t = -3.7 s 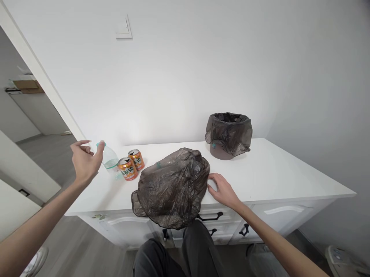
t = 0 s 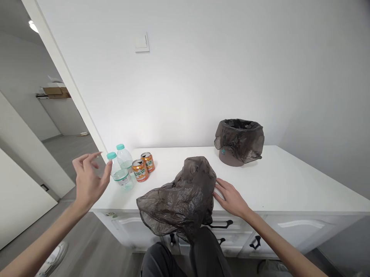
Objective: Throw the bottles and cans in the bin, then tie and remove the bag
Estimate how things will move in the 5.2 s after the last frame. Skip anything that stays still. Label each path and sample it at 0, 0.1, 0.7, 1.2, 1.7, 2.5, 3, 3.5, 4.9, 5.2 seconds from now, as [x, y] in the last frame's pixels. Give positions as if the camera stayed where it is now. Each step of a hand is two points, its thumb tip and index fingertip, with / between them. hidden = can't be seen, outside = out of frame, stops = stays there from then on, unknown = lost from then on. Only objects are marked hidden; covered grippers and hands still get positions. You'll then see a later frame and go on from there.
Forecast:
loose dark plastic trash bag: [180, 199] [180, 199] [184, 207] [188, 200] [192, 197] [195, 185] [202, 193] [194, 194] [200, 190] [199, 191]
left hand: [114, 164]/[106, 155] [124, 173]/[121, 167] [170, 195]/[170, 183] [182, 192]/[182, 180] [182, 231]/[192, 202] [185, 174]/[189, 163] [193, 181]/[191, 173] [200, 214]/[209, 209] [195, 193]/[198, 181] [190, 195]/[193, 184]
right hand: [214, 193]/[211, 185] [214, 193]/[211, 185] [213, 196]/[207, 185] [203, 193]/[203, 184] [225, 210]/[219, 187] [225, 191]/[227, 195] [229, 203]/[234, 209] [200, 179]/[198, 179] [205, 188]/[205, 183] [210, 185]/[209, 175]

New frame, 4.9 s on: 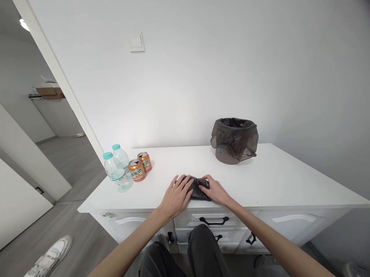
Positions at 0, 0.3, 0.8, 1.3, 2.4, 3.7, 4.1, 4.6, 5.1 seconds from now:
loose dark plastic trash bag: [197, 189] [196, 189] [195, 188] [216, 185] [244, 178] stops
left hand: [191, 192]/[195, 180] [187, 193]/[190, 182] [185, 196]/[189, 184] [170, 191]/[170, 179] [165, 190]/[164, 180] stops
right hand: [201, 186]/[202, 181] [206, 183]/[205, 174] [185, 195]/[185, 183] [209, 189]/[207, 179] [228, 181]/[231, 170] unknown

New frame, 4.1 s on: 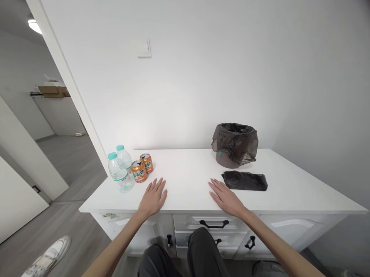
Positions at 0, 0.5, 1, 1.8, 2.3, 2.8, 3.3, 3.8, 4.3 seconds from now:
small brown bin with dark liner: [235, 145] [235, 145] [235, 145] [235, 145] [234, 146] [213, 151] [192, 160] stops
right hand: [211, 194]/[208, 184] [211, 194]/[208, 184] [211, 194]/[208, 184] [220, 173]/[216, 160] [229, 143]/[231, 131] [216, 149]/[216, 135] [202, 162]/[199, 146] [225, 168]/[224, 164] [220, 186]/[218, 189]

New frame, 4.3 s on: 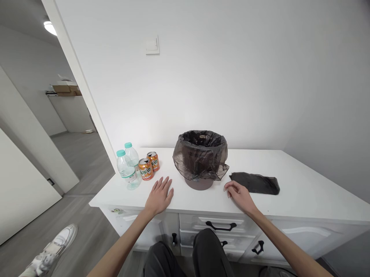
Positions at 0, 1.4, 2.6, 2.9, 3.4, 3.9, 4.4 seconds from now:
clear plastic bottle with teal cap: [127, 170] [127, 170] [127, 170] [127, 168] [181, 96] [193, 136] [194, 143]
left hand: [172, 191]/[172, 180] [172, 191]/[172, 180] [126, 156]/[123, 148] [126, 157]/[124, 152] [173, 91]/[169, 71] [196, 127]/[195, 121] [194, 143]/[195, 135]

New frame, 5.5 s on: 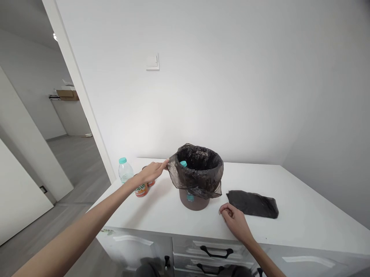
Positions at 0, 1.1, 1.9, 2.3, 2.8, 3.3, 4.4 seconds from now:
clear plastic bottle with teal cap: [126, 172] [158, 131] [193, 161] [189, 162] stops
orange soda can: [150, 178] [150, 178] [150, 178] [150, 178] [149, 177] [166, 138] [197, 168]
left hand: [168, 161]/[170, 166] [144, 128]/[140, 116] [191, 150]/[191, 146] [156, 163]/[152, 156] [152, 173]/[148, 170] [163, 140]/[153, 128] [142, 187]/[142, 178]

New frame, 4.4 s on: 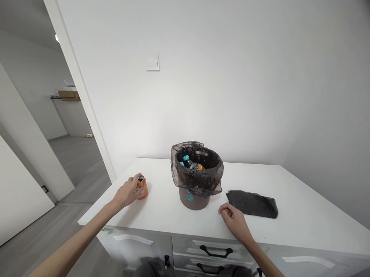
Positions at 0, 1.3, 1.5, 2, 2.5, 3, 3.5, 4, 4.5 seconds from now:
orange soda can: [141, 188] [200, 162] stops
left hand: [142, 186]/[142, 178] [158, 183]/[155, 176] [156, 199]/[153, 191] [157, 202]/[155, 192] stops

